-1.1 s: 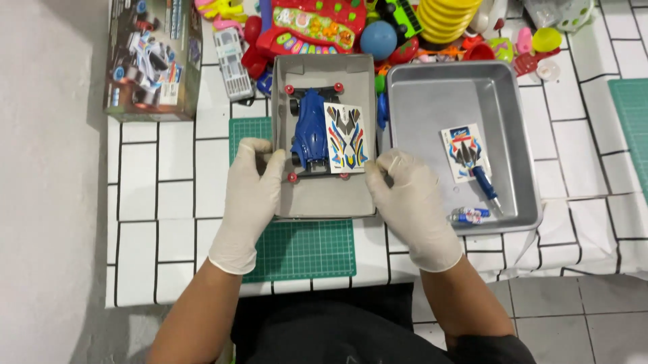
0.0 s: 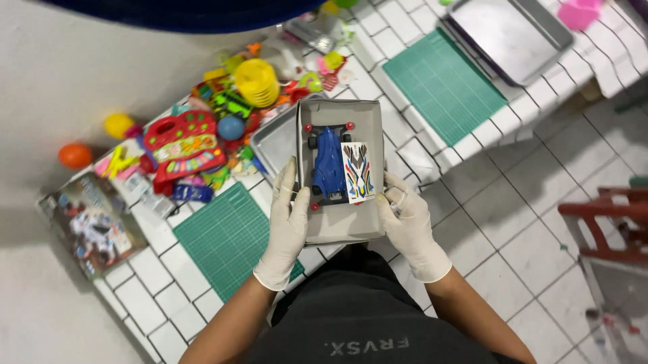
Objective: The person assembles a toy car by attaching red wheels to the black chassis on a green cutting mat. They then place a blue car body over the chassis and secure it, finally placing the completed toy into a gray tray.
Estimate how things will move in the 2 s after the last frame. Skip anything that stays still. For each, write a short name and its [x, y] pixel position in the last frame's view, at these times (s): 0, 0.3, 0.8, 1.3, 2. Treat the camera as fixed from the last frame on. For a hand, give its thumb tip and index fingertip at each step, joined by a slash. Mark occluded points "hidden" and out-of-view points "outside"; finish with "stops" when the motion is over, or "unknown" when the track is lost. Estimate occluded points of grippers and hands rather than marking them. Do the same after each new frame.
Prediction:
open cardboard box with blue toy car and sticker sheet: [340, 172] [374, 187] [513, 189] [609, 168] outside
left hand: [305, 190]/[290, 161] [334, 195]/[325, 162] [476, 190]/[473, 157] [549, 166]/[565, 133] [637, 94]/outside
right hand: [380, 198]/[383, 206] [414, 217]/[419, 232] [538, 237]/[533, 252] [619, 220]/[609, 229] outside

